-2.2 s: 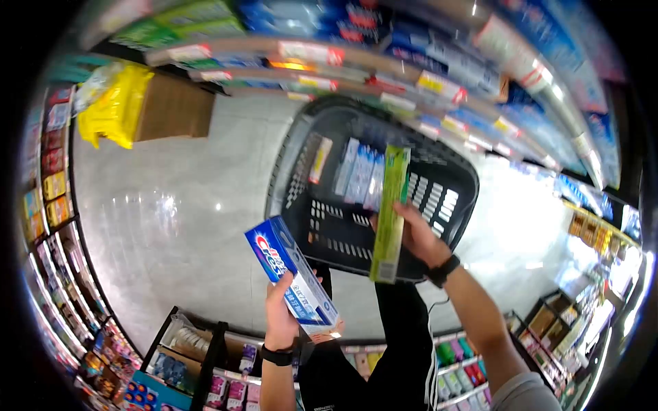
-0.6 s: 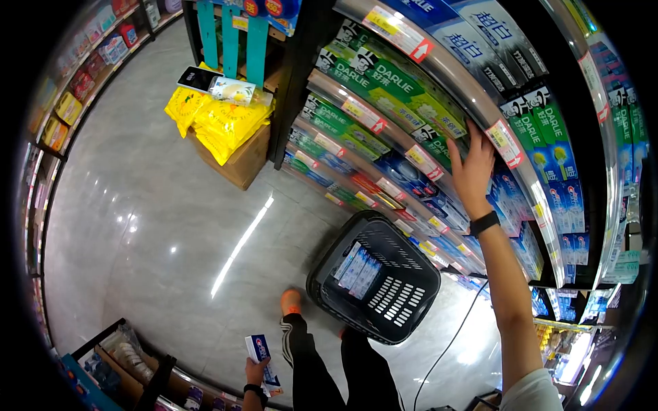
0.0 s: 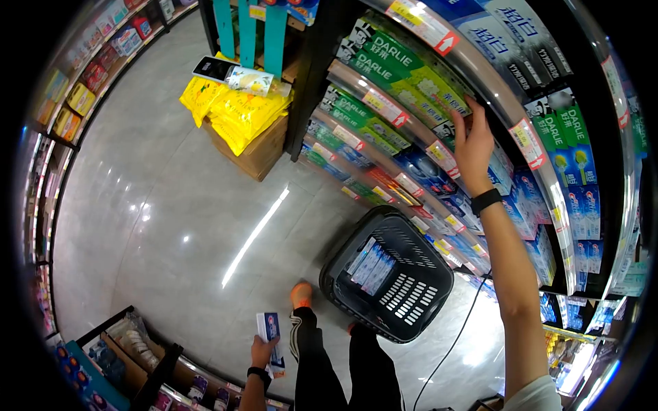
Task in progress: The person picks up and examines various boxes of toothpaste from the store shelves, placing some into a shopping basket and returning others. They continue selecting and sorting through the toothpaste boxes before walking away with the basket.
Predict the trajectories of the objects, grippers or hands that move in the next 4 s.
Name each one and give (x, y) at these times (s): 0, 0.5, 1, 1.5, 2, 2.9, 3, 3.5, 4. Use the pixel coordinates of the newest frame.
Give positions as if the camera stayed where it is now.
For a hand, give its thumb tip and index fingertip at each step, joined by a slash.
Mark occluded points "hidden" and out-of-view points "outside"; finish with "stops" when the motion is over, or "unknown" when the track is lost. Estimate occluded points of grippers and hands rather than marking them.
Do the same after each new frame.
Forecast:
green Darlie toothpaste box: (413, 70) (427, 86) (427, 86) (427, 86) hidden hidden hidden hidden hidden
dark blue and white Crest toothpaste box with orange corner: (271, 343) (291, 273) (351, 276) (402, 288) (473, 218) (469, 210) (471, 214) hidden hidden
left hand: (277, 336)/(264, 339) (290, 263)/(294, 261) (336, 267)/(350, 263) (382, 297)/(381, 298) (352, 308)/(351, 309) (350, 336)/(346, 337) (345, 336)/(342, 337) (314, 321)/(313, 320) (273, 328)/(267, 324)
right hand: (456, 110)/(466, 96) (374, 223)/(372, 208) (372, 281)/(366, 264) (413, 299)/(416, 279) (476, 233)/(486, 219) (478, 223)/(481, 219) (477, 227)/(482, 221) (376, 277)/(394, 275) (372, 271)/(393, 270)

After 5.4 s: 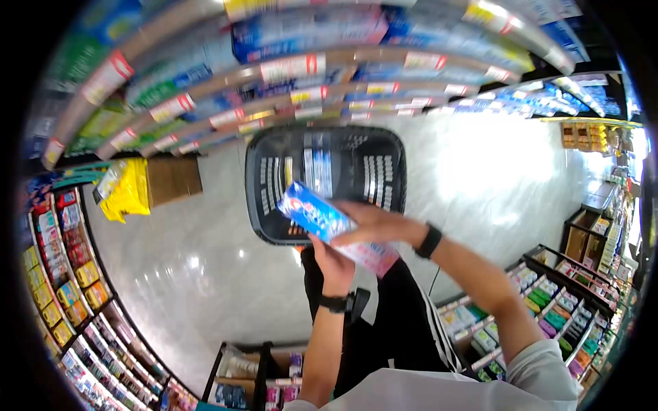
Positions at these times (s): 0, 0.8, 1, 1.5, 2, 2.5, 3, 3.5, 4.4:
blue and pink Crest toothpaste box: (337, 228) (404, 104) (372, 26) (310, 30) stops
blue and white Crest toothpaste box: (321, 232) (325, 305) (316, 323) (293, 313) (266, 298) (369, 250) (496, 193) (495, 181) (430, 45)
left hand: (307, 233)/(325, 210) (298, 300)/(312, 284) (290, 322)/(300, 308) (270, 309)/(284, 296) (239, 288)/(255, 272) (322, 253)/(375, 199) (542, 184)/(533, 159) (518, 173)/(484, 141) (289, 238)/(236, 228)
right hand: (337, 243)/(328, 208) (415, 126)/(406, 73) (381, 52)/(366, 5) (316, 29)/(317, 13) (309, 80)/(304, 46) (481, 265)/(430, 251) (571, 236)/(543, 188) (551, 211)/(527, 160) (473, 41)/(472, 39)

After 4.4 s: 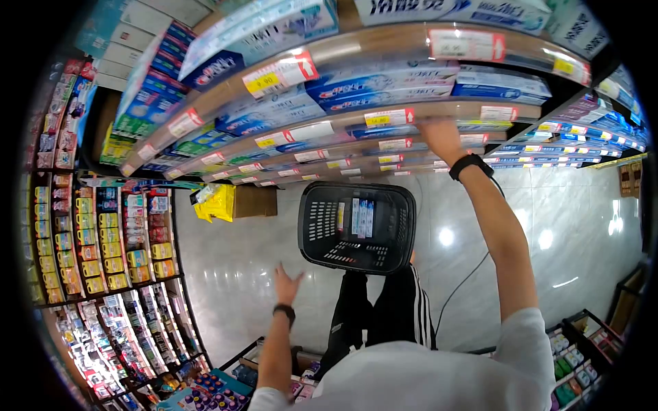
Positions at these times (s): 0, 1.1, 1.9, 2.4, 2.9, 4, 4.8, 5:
blue and white Crest toothpaste box: (403, 127) (386, 126) hidden hidden hidden (397, 125) stops
blue and pale pink Crest toothpaste box: (363, 218) (363, 218) (362, 217) (362, 223) (332, 238) (369, 262) (389, 277) (383, 284)
blue and white Crest toothpaste box: (370, 219) (370, 219) (370, 215) (370, 217) (330, 240) (359, 265) (376, 275) (368, 281)
left hand: (300, 250)/(273, 238) (293, 149)/(265, 148) (343, 287)/(347, 279) (336, 269)/(336, 260) (317, 231)/(329, 230) (357, 257)/(362, 253) (376, 265)/(381, 263) (367, 272)/(374, 270)
right hand: (417, 124)/(423, 120) (406, 140)/(405, 128) (355, 221)/(376, 211) (360, 221)/(372, 217) (336, 234)/(336, 229) (362, 262)/(365, 257) (384, 275)/(386, 269) (378, 283)/(379, 275)

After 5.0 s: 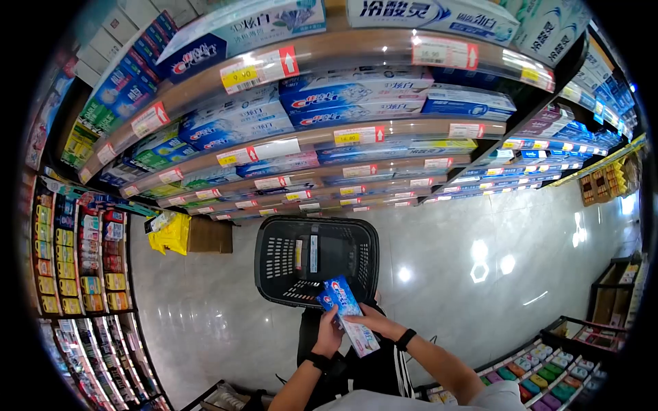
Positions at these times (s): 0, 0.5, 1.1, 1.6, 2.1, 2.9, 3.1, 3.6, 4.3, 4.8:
blue and pale pink Crest toothpaste box: (352, 315) (348, 318) (338, 324) (337, 323) (317, 329) (230, 311) (224, 310) (220, 311) (226, 294) (245, 290)
blue and white Crest toothpaste box: (335, 314) (326, 316) (317, 315) (313, 315) (296, 321) (219, 300) (216, 295) (212, 297) (217, 289) (237, 283)
left hand: (334, 304)/(341, 303) (324, 303)/(335, 295) (311, 290)/(323, 282) (310, 286)/(325, 276) (292, 293)/(308, 285) (221, 280)/(239, 274) (221, 275)/(238, 270) (223, 278)/(241, 276) (222, 269)/(238, 266) (230, 258)/(251, 252)
right hand: (347, 314)/(347, 307) (352, 320)/(348, 306) (361, 324)/(356, 309) (359, 322)/(356, 303) (339, 331)/(338, 311) (242, 315)/(253, 298) (230, 308)/(245, 293) (229, 299)/(241, 294) (247, 317)/(264, 291) (271, 306)/(276, 286)

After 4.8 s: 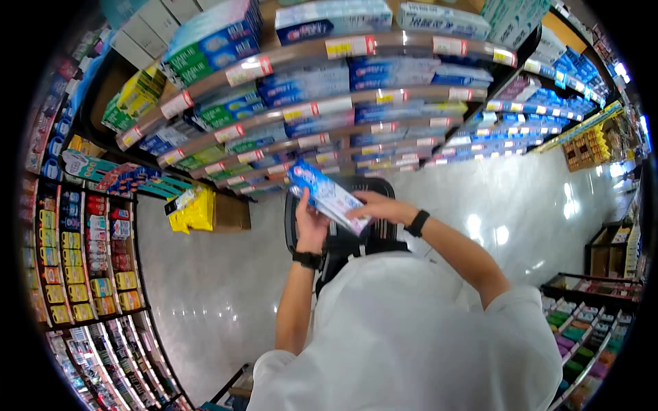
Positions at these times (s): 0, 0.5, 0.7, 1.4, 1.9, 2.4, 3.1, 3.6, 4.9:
blue and pale pink Crest toothpaste box: (332, 197) (327, 193) (321, 194) (384, 162) (425, 124) (433, 130) (410, 92) (405, 68) (401, 64)
blue and white Crest toothpaste box: (313, 204) (305, 198) (300, 200) (319, 211) (359, 188) (389, 165) (385, 127) (378, 101) (364, 105)
left hand: (303, 186)/(317, 184) (293, 183)/(309, 180) (290, 184)/(306, 181) (305, 181)/(317, 183) (349, 152)/(369, 169) (380, 132)/(391, 139) (383, 93)/(375, 89) (379, 68)/(372, 63) (348, 71)/(348, 73)
right hand: (349, 212)/(344, 203) (343, 208)/(340, 198) (331, 206)/(329, 198) (402, 175)/(399, 151) (449, 128)/(434, 113) (458, 129)/(440, 119) (455, 87)/(449, 79) (452, 66)/(448, 56) (444, 62)/(447, 55)

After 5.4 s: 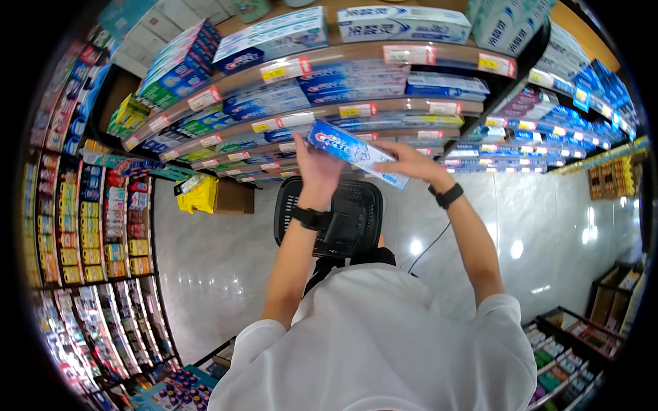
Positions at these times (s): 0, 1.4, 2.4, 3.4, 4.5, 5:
blue and white Crest toothpaste box: (358, 154) (362, 244) (230, 104) (244, 102) hidden hidden
left hand: (301, 129)/(326, 123) (336, 242)/(334, 238) (211, 115)/(204, 104) (223, 106)/(218, 96) (294, 301)/(297, 304) (312, 336)/(315, 339)
right hand: (375, 163)/(368, 143) (369, 247)/(367, 232) (249, 100)/(237, 88) (261, 114)/(254, 94) (339, 239)/(342, 241) (324, 222)/(334, 223)

